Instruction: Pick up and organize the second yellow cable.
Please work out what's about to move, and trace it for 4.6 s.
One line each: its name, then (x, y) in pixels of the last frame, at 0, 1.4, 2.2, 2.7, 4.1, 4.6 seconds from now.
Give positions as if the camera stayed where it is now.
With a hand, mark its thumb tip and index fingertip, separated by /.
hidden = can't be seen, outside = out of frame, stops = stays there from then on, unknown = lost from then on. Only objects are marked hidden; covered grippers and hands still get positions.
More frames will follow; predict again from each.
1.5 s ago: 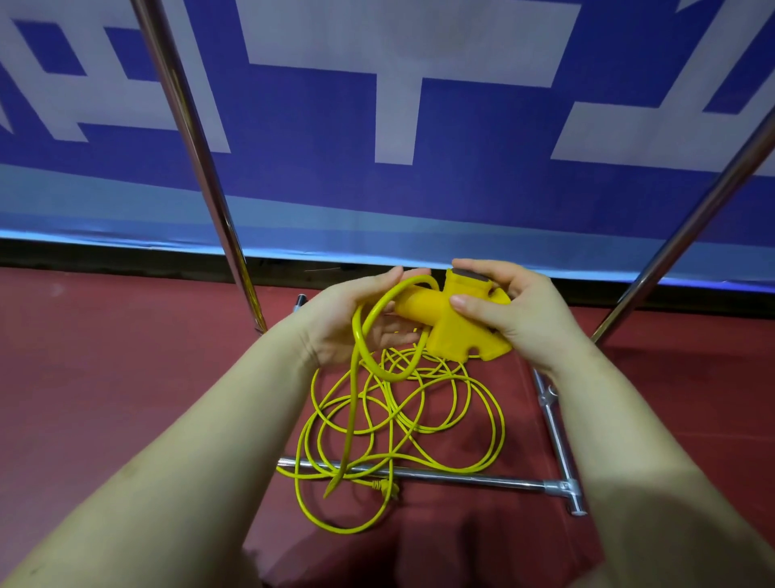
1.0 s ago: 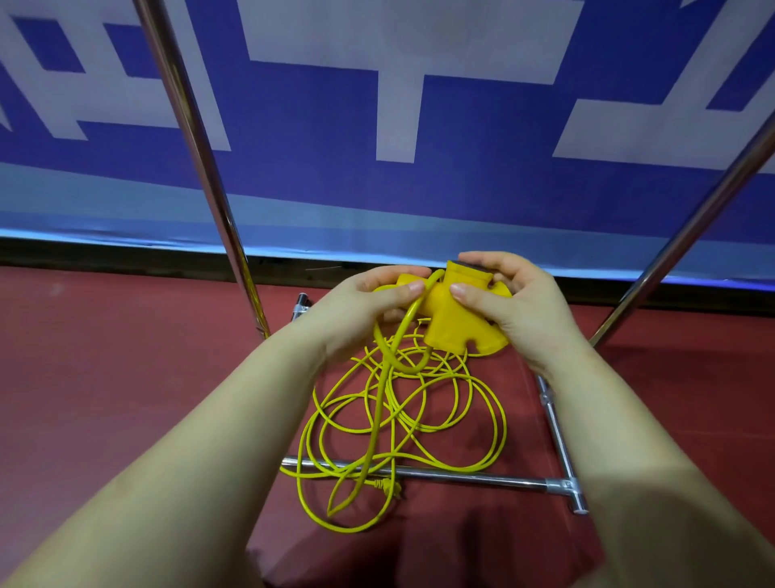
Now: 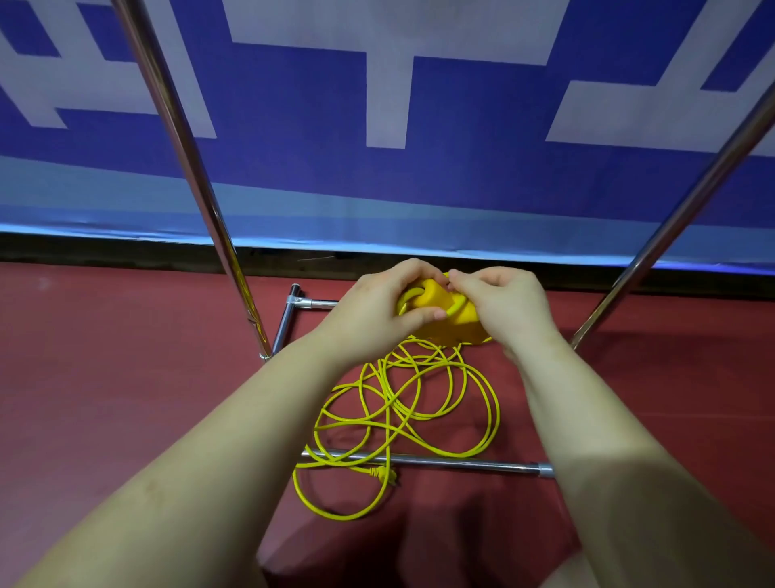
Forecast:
yellow extension cable with socket head: (420, 337) (414, 328) (412, 365) (412, 367) (374, 367) (402, 385)
left hand: (447, 309)/(447, 278) (405, 272)/(404, 254) (399, 274)/(407, 291) (397, 264)/(409, 287) (355, 245)/(368, 266) (424, 329)/(437, 343)
right hand: (446, 268)/(447, 287) (484, 239)/(476, 246) (411, 307)/(411, 325) (409, 302)/(410, 306) (425, 330)/(428, 336) (464, 279)/(461, 275)

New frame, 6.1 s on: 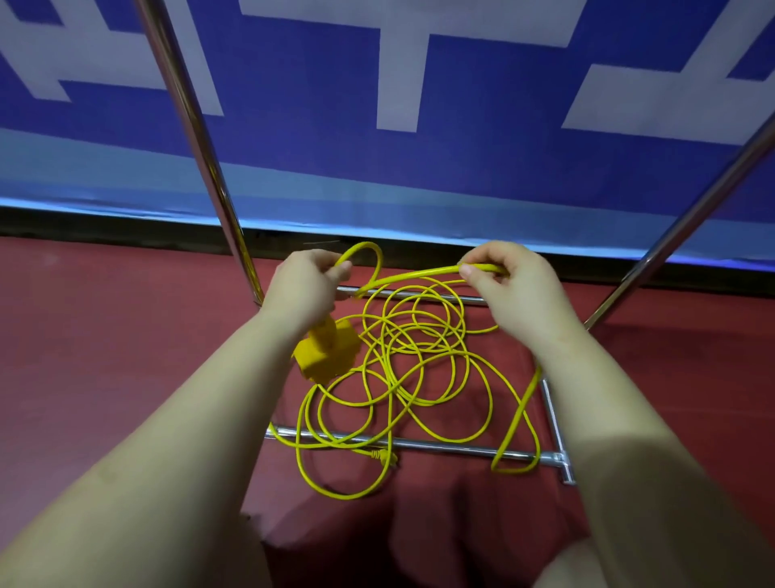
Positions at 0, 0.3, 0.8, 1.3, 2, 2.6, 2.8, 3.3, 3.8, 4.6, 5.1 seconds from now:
yellow extension cable with socket head: (381, 352) (389, 361) (398, 369) (391, 356) (393, 359) (396, 376) (398, 378) (381, 350) (400, 369) (388, 347) (379, 351)
left hand: (348, 257)/(350, 260) (400, 297)/(408, 311) (417, 290)/(430, 307) (393, 282)/(410, 294) (379, 262)/(395, 275) (414, 291)/(432, 305) (429, 310)/(444, 318) (356, 248)/(368, 257) (425, 301)/(429, 307) (388, 267)/(396, 272) (359, 263)/(364, 279)
right hand: (459, 265)/(458, 269) (469, 250)/(473, 261) (434, 282)/(444, 281) (490, 253)/(499, 262) (455, 298)/(473, 311) (455, 273)/(460, 273) (454, 275)/(464, 270) (473, 349)/(478, 357) (486, 266)/(486, 269) (387, 359)/(419, 352) (488, 270)/(496, 275)

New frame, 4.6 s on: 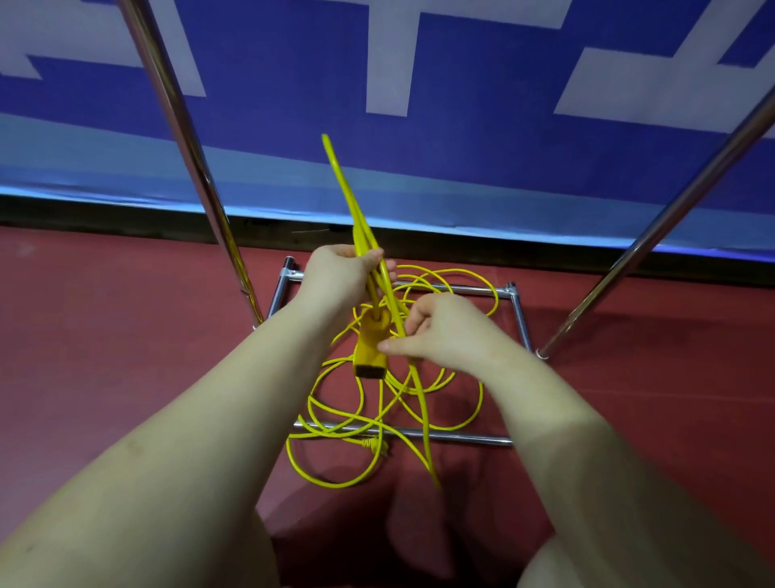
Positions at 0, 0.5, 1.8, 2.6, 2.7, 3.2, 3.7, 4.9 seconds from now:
yellow extension cable with socket head: (378, 333) (369, 338) (387, 346) (393, 353) (394, 353) (389, 346) (382, 338) (377, 328)
left hand: (377, 252)/(385, 257) (347, 248)/(353, 264) (382, 243)/(389, 255) (422, 283)/(434, 300) (427, 287)/(437, 298) (396, 265)/(402, 276) (394, 259)/(398, 265) (368, 227)/(378, 236)
right hand: (377, 345)/(409, 338) (479, 255)/(487, 260) (456, 260)/(465, 274) (426, 288)/(441, 275) (431, 282)/(456, 264) (463, 311)/(473, 320) (456, 260)/(461, 263) (405, 321)/(415, 306)

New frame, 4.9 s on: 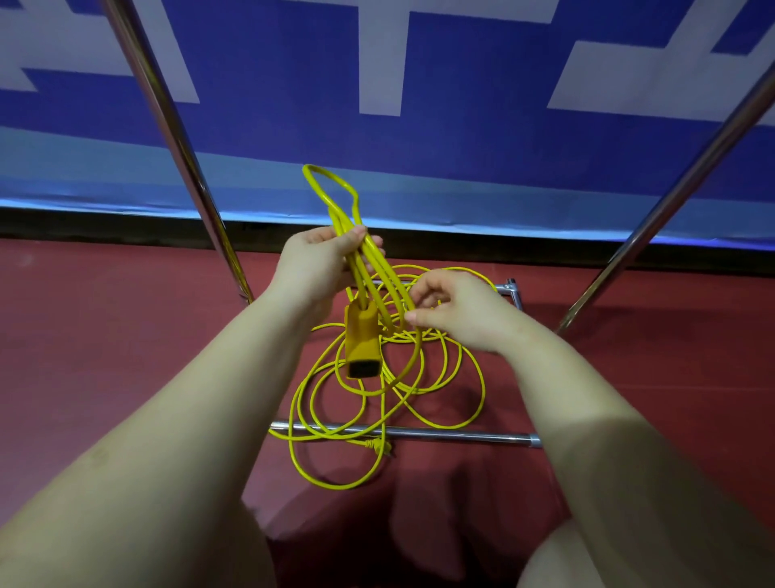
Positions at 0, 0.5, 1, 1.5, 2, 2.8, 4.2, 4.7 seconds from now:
yellow extension cable with socket head: (373, 327) (361, 339) (361, 339) (400, 343) (393, 338) (390, 336) (378, 331) (400, 342)
left hand: (361, 227)/(371, 236) (349, 247)/(357, 258) (363, 251)/(374, 266) (421, 284)/(431, 288) (411, 277)/(419, 283) (402, 272)/(412, 282) (374, 250)/(384, 257) (433, 291)/(440, 298)
right hand: (401, 320)/(411, 305) (460, 252)/(460, 250) (402, 310)/(427, 328) (433, 251)/(467, 262) (458, 226)/(467, 232) (426, 265)/(440, 262) (457, 285)/(467, 295) (475, 236)/(474, 245)

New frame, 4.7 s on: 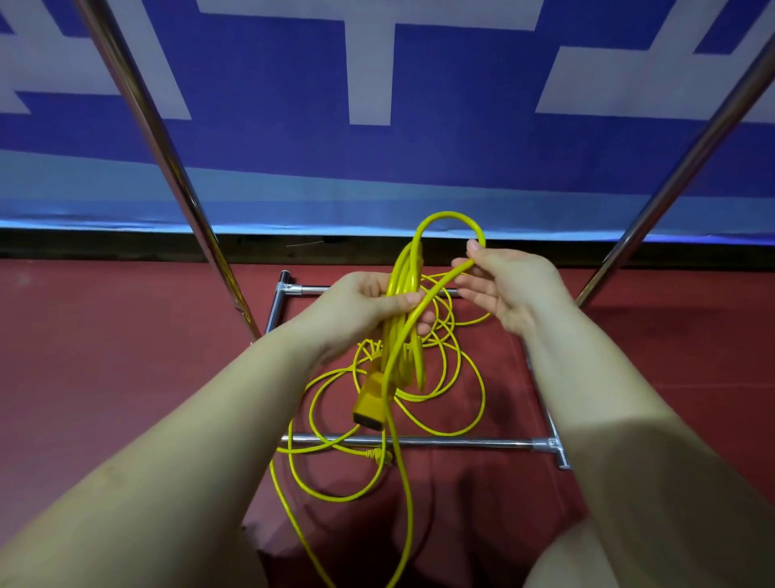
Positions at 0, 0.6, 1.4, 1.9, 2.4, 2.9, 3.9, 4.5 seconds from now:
yellow extension cable with socket head: (394, 352) (397, 349) (368, 334) (366, 335) (346, 341) (344, 341) (379, 347) (376, 344)
left hand: (424, 299)/(432, 306) (423, 300)/(429, 302) (370, 251)/(375, 256) (362, 250)/(367, 254) (341, 262)/(344, 268) (346, 267)/(356, 279) (397, 293)/(409, 299) (395, 275)/(401, 283)
right hand: (464, 242)/(464, 252) (450, 235)/(440, 253) (379, 286)/(389, 294) (394, 301)/(392, 289) (439, 259)/(439, 259) (400, 317)/(406, 322) (439, 251)/(443, 243) (414, 271)/(435, 278)

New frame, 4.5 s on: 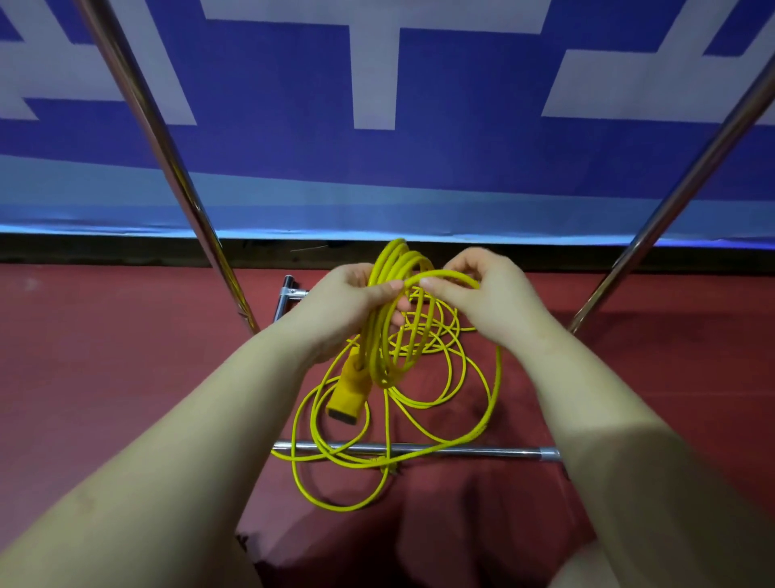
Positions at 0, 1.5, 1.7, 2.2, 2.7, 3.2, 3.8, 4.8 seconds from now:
yellow extension cable with socket head: (381, 352) (377, 358) (381, 359) (378, 350) (381, 354) (395, 348) (399, 341) (353, 332)
left hand: (400, 282)/(407, 289) (400, 293)/(412, 302) (407, 292)/(423, 297) (389, 274)/(397, 277) (407, 294)/(409, 293) (425, 298)/(428, 298) (419, 284)/(424, 281) (360, 261)/(362, 264)
right hand: (420, 278)/(442, 285) (446, 253)/(465, 253) (422, 277)/(439, 269) (444, 314)/(452, 330) (476, 243)/(466, 256) (483, 232)/(478, 248) (449, 243)/(427, 280) (444, 256)/(458, 263)

